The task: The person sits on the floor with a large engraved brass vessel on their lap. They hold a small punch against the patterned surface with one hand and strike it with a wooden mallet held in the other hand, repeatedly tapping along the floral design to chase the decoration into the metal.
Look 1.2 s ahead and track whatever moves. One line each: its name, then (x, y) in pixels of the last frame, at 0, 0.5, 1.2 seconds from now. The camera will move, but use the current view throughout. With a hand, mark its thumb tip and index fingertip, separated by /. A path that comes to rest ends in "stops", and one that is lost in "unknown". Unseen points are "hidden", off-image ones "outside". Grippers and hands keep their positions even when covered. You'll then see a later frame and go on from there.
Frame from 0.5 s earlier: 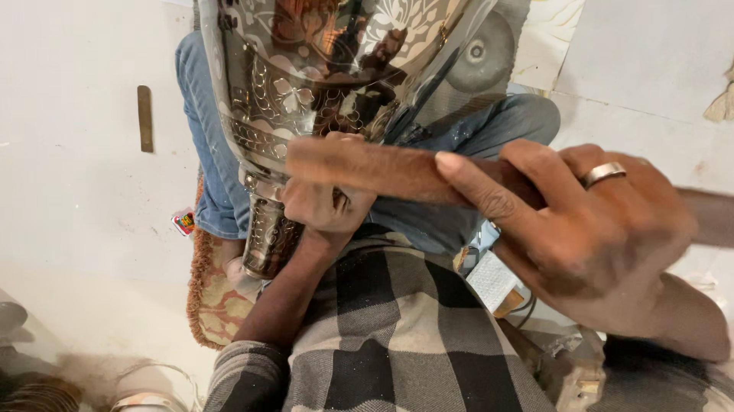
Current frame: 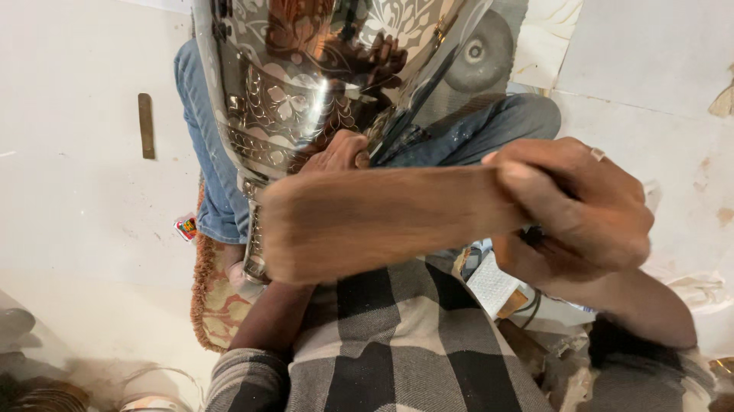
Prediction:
flat wooden mallet: (430, 215) (485, 144) (465, 163)
small metal punch: (362, 159) (388, 138) (376, 148)
left hand: (370, 161)/(362, 159) (356, 166)/(372, 130) (342, 165)/(370, 125)
right hand: (487, 196)/(476, 176) (510, 196)/(521, 133) (455, 216)/(482, 167)

